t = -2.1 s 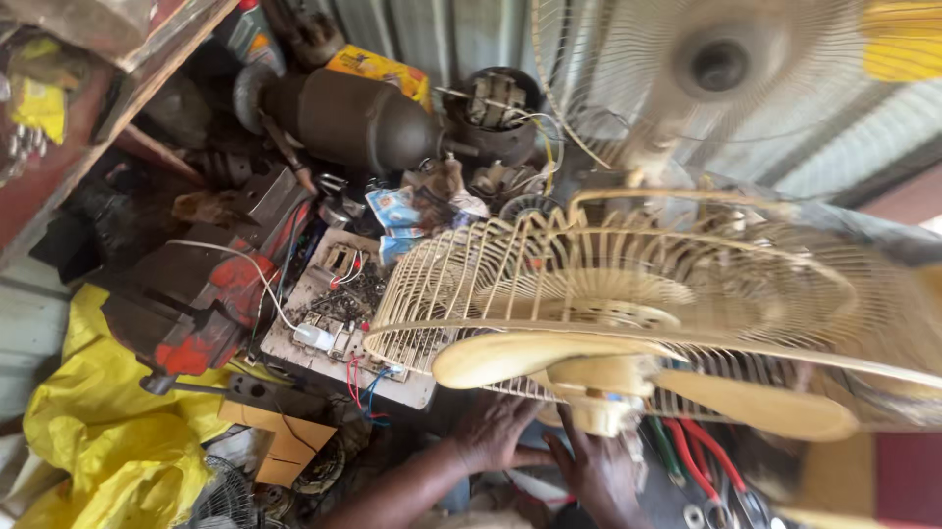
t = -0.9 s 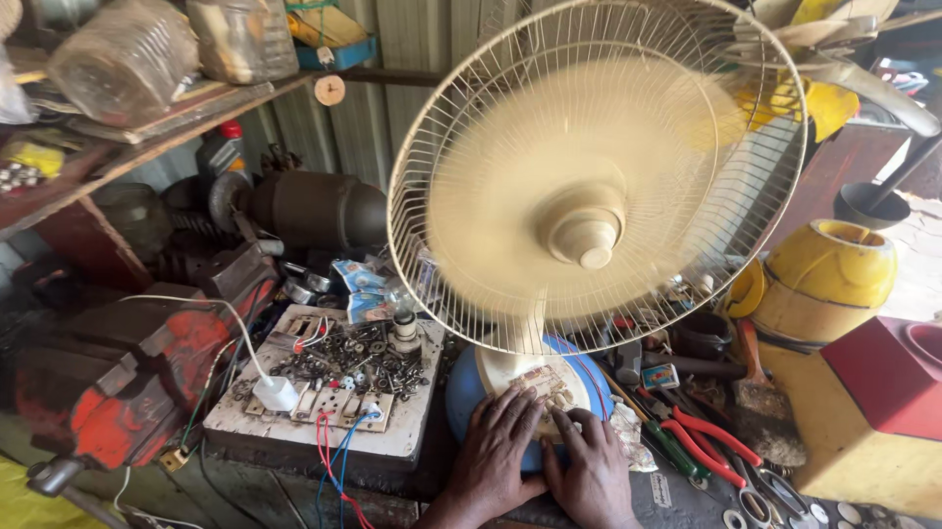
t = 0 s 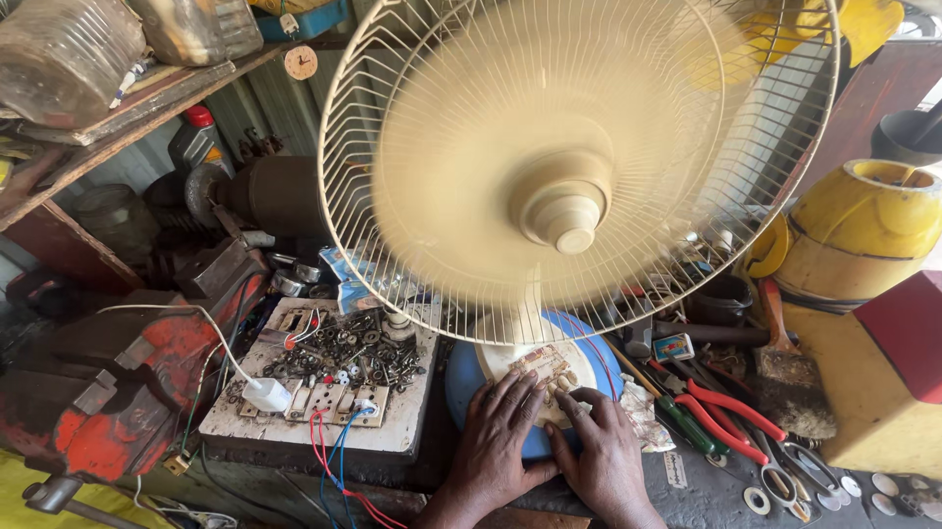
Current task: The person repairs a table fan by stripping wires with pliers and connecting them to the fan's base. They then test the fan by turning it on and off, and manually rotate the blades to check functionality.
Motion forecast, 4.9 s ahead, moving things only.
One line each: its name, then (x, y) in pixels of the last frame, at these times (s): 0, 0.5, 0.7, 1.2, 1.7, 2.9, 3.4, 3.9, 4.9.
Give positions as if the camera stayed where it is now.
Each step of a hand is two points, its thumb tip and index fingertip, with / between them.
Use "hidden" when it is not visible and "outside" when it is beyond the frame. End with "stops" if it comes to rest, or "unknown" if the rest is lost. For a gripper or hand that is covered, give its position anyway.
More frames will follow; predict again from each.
left hand: (562, 462)/(537, 384) (560, 465)/(537, 384) (560, 465)/(537, 384) (559, 464)/(535, 384) (557, 463)/(535, 382) (556, 465)/(535, 381) (554, 466)/(535, 381) (555, 467)/(534, 388) (518, 361)/(521, 363)

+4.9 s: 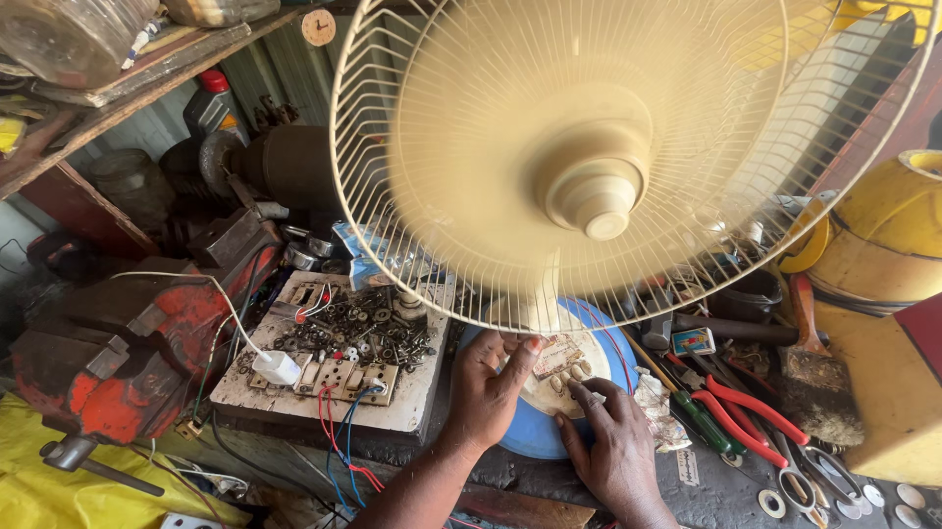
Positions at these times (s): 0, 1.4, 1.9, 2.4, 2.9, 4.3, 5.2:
left hand: (533, 346)/(537, 348) (528, 347)/(530, 351) (523, 346)/(527, 350) (525, 348)/(527, 348) (561, 426)/(546, 391) (550, 433)/(552, 394) (544, 431)/(548, 391)

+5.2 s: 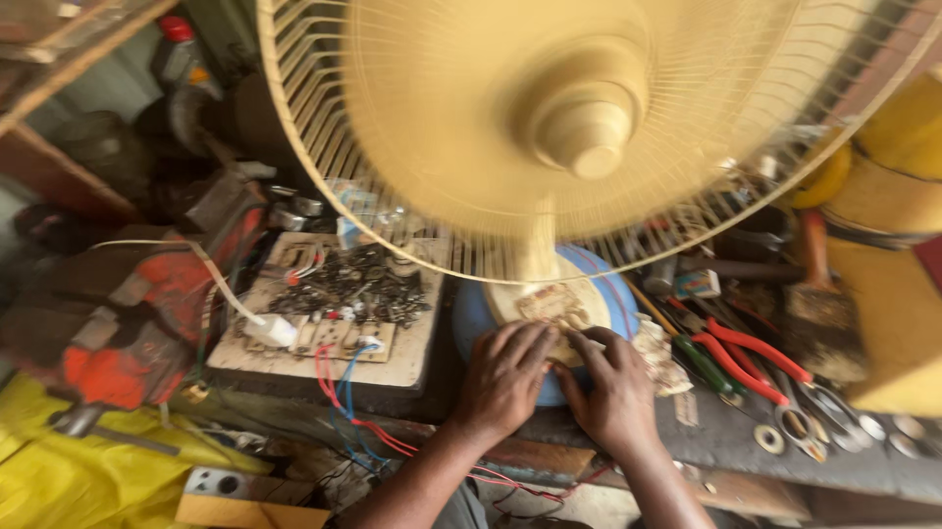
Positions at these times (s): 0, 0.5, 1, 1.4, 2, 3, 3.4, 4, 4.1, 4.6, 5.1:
cream three-blade fan propeller: (581, 118) (581, 118) (581, 118) (581, 118) (565, 74) (573, 81) (571, 71) (573, 54) (592, 61) (641, 2) (626, 16)
left hand: (548, 365)/(551, 326) (551, 362)/(552, 323) (551, 356)/(551, 318) (554, 360)/(552, 321) (565, 355)/(554, 313) (572, 368)/(555, 317) (570, 368)/(553, 316) (560, 361)/(561, 324) (525, 293)/(536, 250) (618, 22)/(597, 17) (584, 10)/(574, 11)
right hand: (560, 370)/(573, 331) (561, 364)/(573, 326) (569, 358)/(579, 321) (583, 245)/(607, 186) (555, 161)/(555, 97) (582, 164)/(575, 92) (573, 165)/(583, 89) (676, 44)/outside outside outside (690, 15)/outside

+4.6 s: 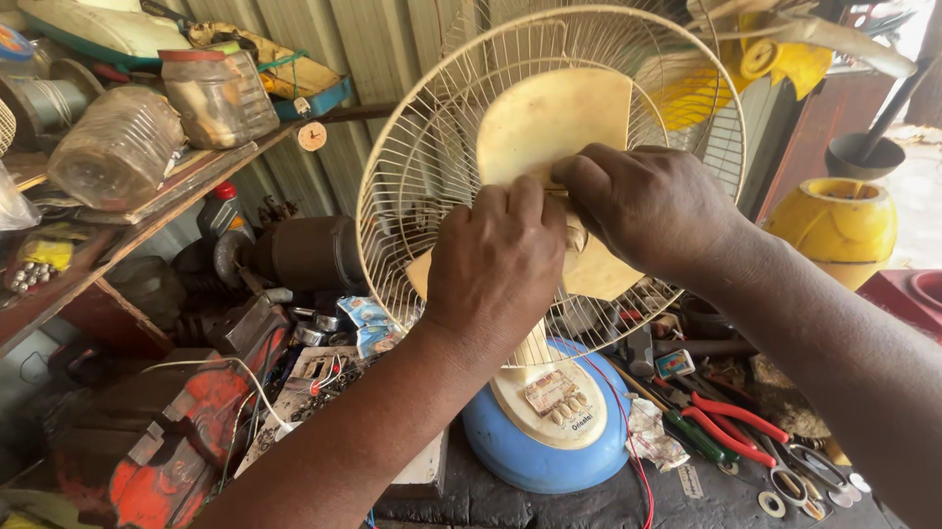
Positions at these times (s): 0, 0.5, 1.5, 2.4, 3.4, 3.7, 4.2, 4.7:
cream three-blade fan propeller: (559, 210) (555, 213) (550, 296) (550, 262) stops
left hand: (546, 222)/(535, 220) (529, 212)/(524, 213) (532, 332)/(507, 329) (530, 291)/(523, 274) (527, 300)/(521, 269) (519, 297)/(502, 273) (483, 264)/(482, 260) (456, 281)/(460, 281)
right hand: (572, 205)/(571, 177) (590, 213)/(567, 185) (593, 346)/(581, 298) (598, 285)/(574, 262) (590, 272)/(592, 246) (594, 271)/(597, 243) (617, 272)/(596, 242) (607, 264)/(602, 239)

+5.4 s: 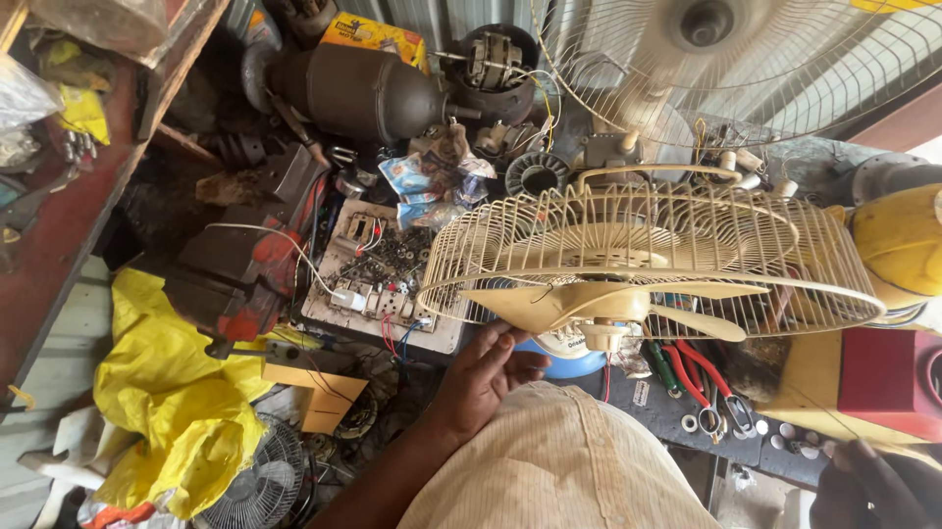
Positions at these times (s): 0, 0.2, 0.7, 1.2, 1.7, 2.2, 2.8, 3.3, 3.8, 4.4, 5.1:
cream three-blade fan propeller: (603, 307) (593, 305) (609, 303) (623, 297) (615, 304) (609, 307) stops
short thin dark wire: (824, 411) (824, 405) (825, 390) (825, 373) (692, 312) (651, 299) (570, 305) (568, 307) (551, 321) (558, 351) (574, 372)
left hand: (502, 336)/(528, 319) (481, 337)/(503, 313) (525, 329)/(530, 306) (537, 326)/(545, 305) (530, 325)/(530, 286) (524, 328)/(529, 295) (521, 323)/(512, 302) (514, 322)/(514, 311) (509, 334)/(508, 326) (528, 360)/(540, 336) (549, 359)/(568, 303)
right hand: (819, 413)/(825, 410) (821, 417)/(830, 414) (875, 427)/(888, 424) (863, 409)/(869, 400) (735, 323)/(741, 318) (657, 312)/(659, 312) (637, 330)/(637, 326) (687, 323)/(715, 279) (659, 307)/(670, 263) (652, 301)/(692, 250) (665, 311)/(674, 267)

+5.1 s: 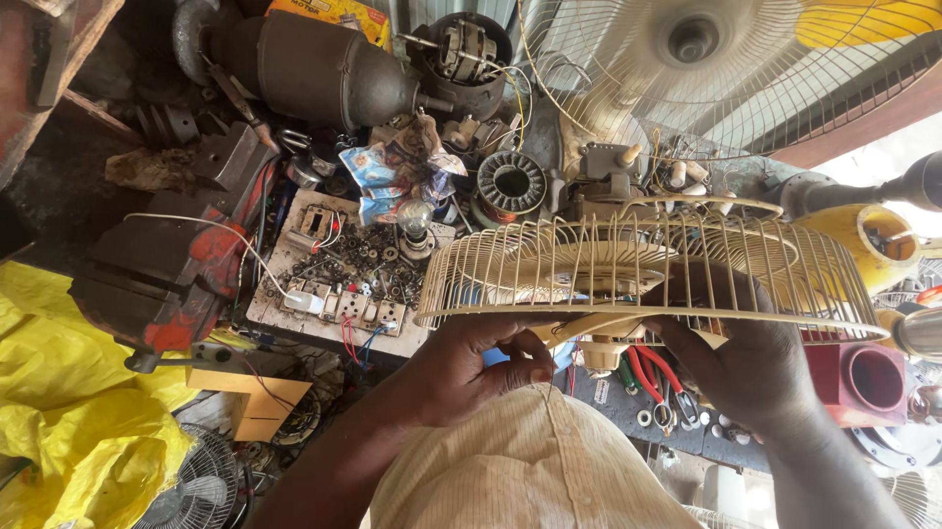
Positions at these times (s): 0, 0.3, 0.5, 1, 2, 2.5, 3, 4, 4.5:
short thin dark wire: (549, 384) (544, 383) (541, 383) (546, 380) (556, 341) hidden hidden (630, 155) hidden
left hand: (545, 378)/(566, 320) (538, 378)/(557, 342) (534, 374)/(549, 353) (540, 379)/(551, 366) (581, 336)/(582, 324) (583, 329)/(582, 309) (553, 406)/(517, 362) (517, 370)/(510, 325) (517, 369)/(515, 325)
right hand: (657, 329)/(672, 286) (653, 330)/(661, 286) (647, 328)/(654, 295) (649, 328)/(651, 302) (639, 328)/(653, 297) (642, 321)/(659, 280) (565, 407)/(573, 395) (523, 345)/(540, 324) (523, 342)/(537, 322)

